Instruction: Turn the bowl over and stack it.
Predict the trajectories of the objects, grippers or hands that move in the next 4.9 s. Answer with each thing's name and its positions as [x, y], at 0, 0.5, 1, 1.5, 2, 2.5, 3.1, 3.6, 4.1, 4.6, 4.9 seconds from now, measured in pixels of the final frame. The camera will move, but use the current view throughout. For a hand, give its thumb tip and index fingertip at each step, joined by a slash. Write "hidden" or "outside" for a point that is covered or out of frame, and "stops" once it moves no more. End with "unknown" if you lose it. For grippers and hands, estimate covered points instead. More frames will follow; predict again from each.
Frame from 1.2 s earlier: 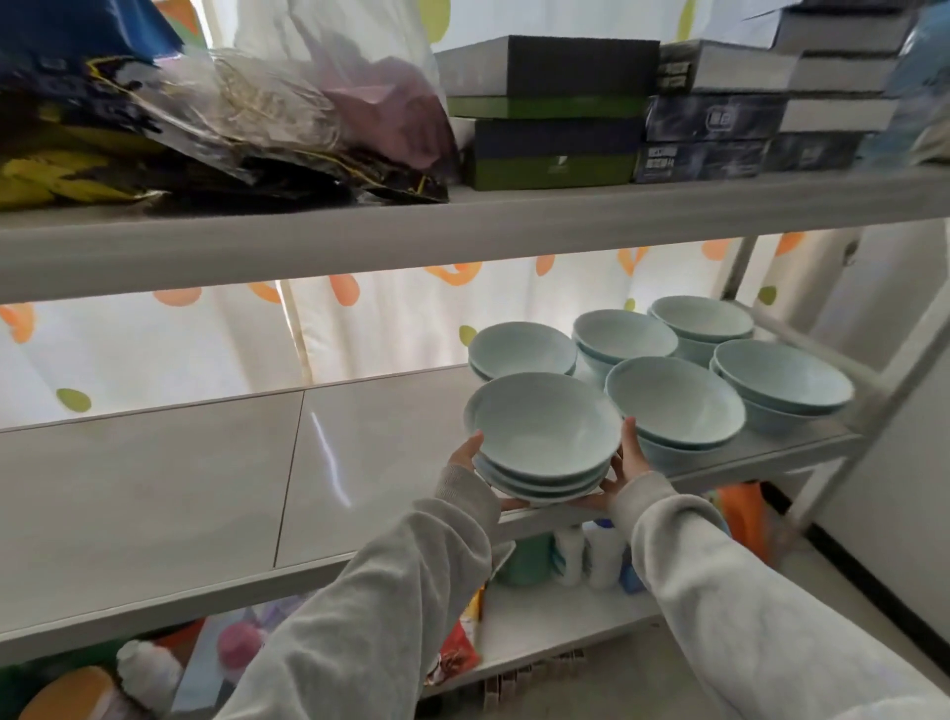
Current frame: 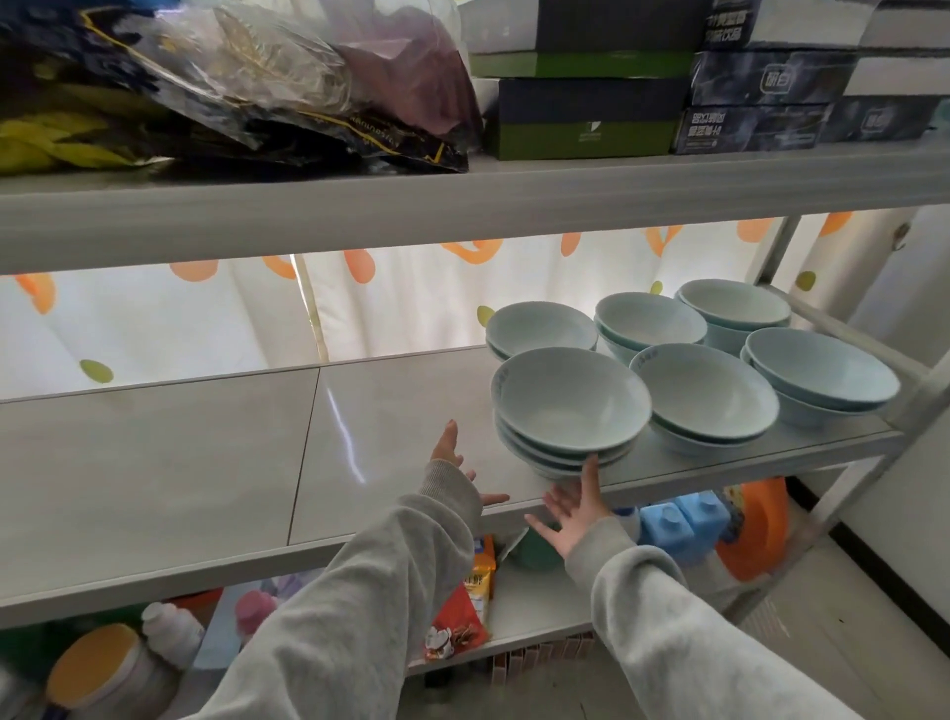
stack of two pale blue bowls: hidden outside outside outside outside outside outside outside [56, 468] [185, 456] [248, 455]
left hand: [463, 415]/[459, 442] [172, 473]/[208, 489] outside outside outside outside outside outside outside [93, 496]/[126, 481] [160, 492]/[190, 474]
right hand: [590, 452]/[564, 474] [323, 449]/[320, 472] outside outside outside outside outside [23, 421]/[59, 462] [116, 411]/[141, 452] [251, 408]/[268, 446] [319, 413]/[331, 451]

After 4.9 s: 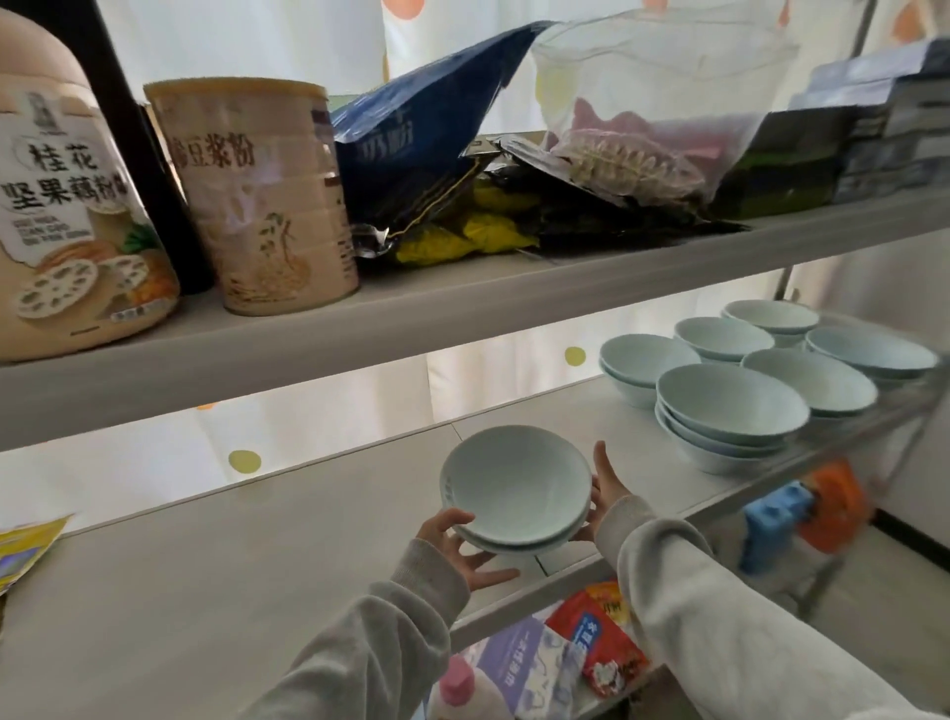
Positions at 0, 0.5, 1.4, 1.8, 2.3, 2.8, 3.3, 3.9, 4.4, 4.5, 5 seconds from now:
stack of two pale blue bowls: [515, 490] [550, 482] [610, 472] [618, 463] [607, 442] [602, 431] [599, 417] [602, 407] [595, 430] [593, 437] [616, 455]
left hand: [483, 529]/[474, 515] [518, 515]/[510, 500] [592, 503]/[570, 490] [608, 493]/[574, 487] [585, 461]/[573, 459] [580, 448]/[568, 447] [581, 428]/[569, 429] [582, 416]/[569, 419] [594, 441]/[579, 452] [597, 447]/[577, 457] [614, 477]/[589, 486]
right hand: [590, 436]/[567, 477] [635, 435]/[611, 481] [685, 423]/[655, 464] [686, 414]/[656, 455] [675, 405]/[643, 442] [659, 400]/[637, 439] [645, 396]/[634, 429] [625, 389]/[614, 427] [615, 415]/[610, 455] [613, 422]/[608, 461] [643, 419]/[626, 467]

